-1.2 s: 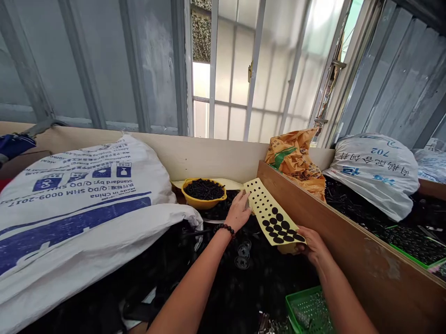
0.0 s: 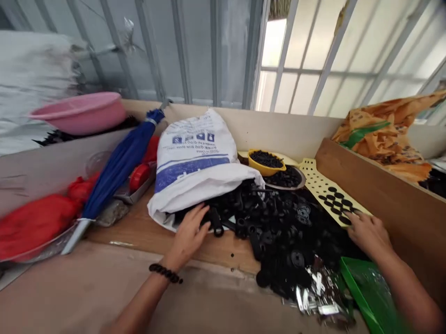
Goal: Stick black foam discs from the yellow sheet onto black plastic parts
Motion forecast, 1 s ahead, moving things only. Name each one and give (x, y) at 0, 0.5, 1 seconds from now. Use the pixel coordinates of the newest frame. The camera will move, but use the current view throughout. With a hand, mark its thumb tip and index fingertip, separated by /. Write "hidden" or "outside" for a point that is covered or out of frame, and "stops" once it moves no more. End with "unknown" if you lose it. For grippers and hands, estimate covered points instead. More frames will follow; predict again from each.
left hand: (207, 222)/(210, 209) (206, 227)/(205, 210) (207, 232)/(201, 209)
right hand: (350, 222)/(341, 214) (251, 210)/(243, 205) (207, 189)/(206, 177)

